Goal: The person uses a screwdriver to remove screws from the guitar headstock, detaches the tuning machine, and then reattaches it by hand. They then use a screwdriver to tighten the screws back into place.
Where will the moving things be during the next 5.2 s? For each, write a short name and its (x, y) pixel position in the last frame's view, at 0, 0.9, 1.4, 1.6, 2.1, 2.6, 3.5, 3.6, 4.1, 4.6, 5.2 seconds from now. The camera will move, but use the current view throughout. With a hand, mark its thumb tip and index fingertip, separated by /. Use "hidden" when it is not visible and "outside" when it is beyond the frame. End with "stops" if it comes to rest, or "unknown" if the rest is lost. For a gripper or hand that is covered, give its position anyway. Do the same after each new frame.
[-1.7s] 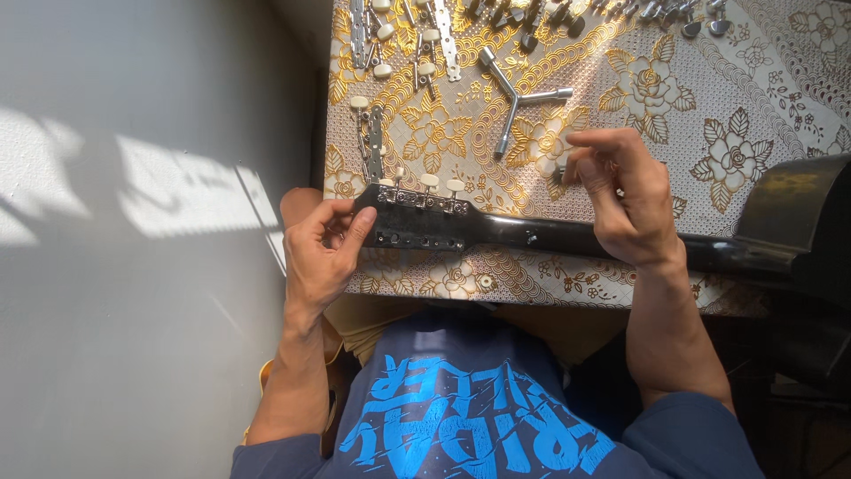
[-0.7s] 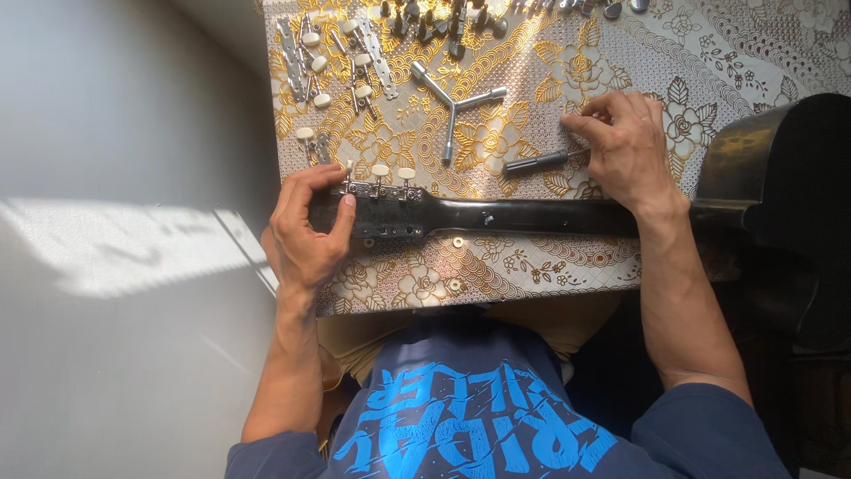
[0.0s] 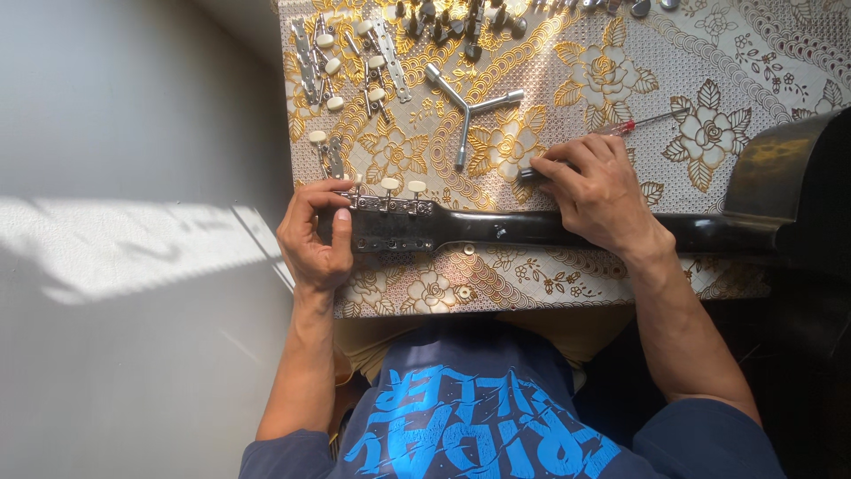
black-handled screwdriver: (539, 172) (452, 163) (408, 174) (403, 178) (404, 173) (395, 176) (400, 180) (401, 181) (391, 185) stops
right hand: (539, 181)/(535, 167) (418, 187)/(420, 156) (358, 200)/(350, 174) (358, 204)/(350, 178) (345, 202)/(356, 176) (341, 211)/(347, 190) (342, 214)/(344, 196) (343, 213)/(343, 197) (342, 209)/(334, 196) (329, 196)/(336, 199) (331, 161)/(356, 227)

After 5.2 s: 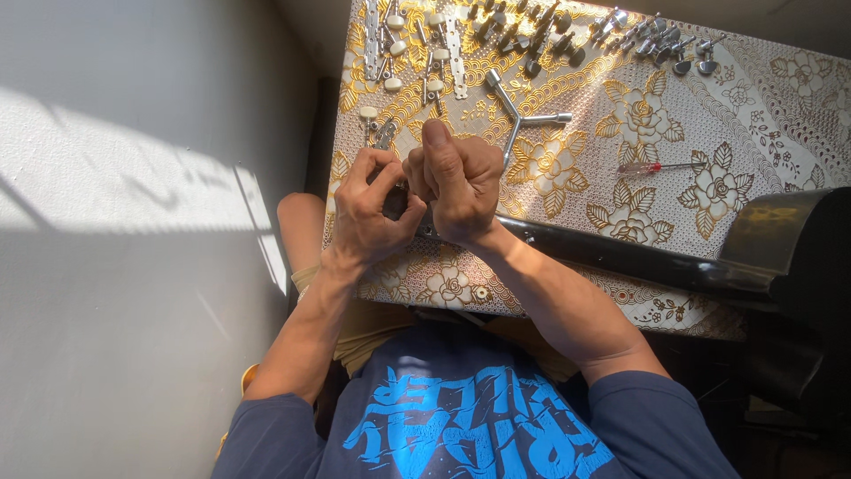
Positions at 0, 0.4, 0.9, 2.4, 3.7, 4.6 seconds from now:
left hand: (409, 194)/(410, 187) (409, 191)/(411, 186) (421, 192)/(394, 153) (419, 193)/(419, 184) (422, 193)/(423, 183) (419, 190)/(418, 176)
right hand: (434, 130)/(434, 202) (430, 127)/(447, 193) (463, 146)/(455, 178) (429, 183)/(429, 175) (442, 184)/(442, 166) (442, 179)/(443, 166)

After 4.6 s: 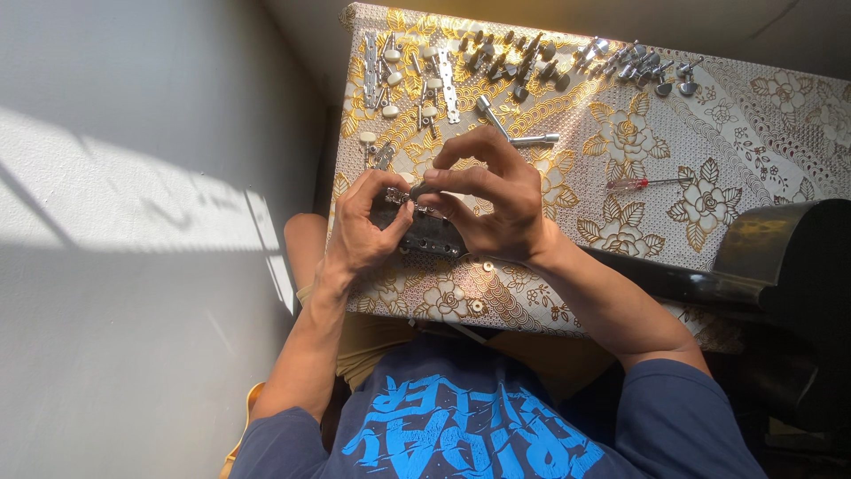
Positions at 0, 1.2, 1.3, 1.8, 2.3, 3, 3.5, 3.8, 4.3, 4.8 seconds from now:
right hand: (422, 190)/(422, 178) (427, 195)/(429, 178) (431, 193)/(433, 179) (433, 191)/(433, 179) (435, 189)/(437, 174) (433, 192)/(439, 176) (437, 191)/(441, 182) (438, 191)/(438, 179) stops

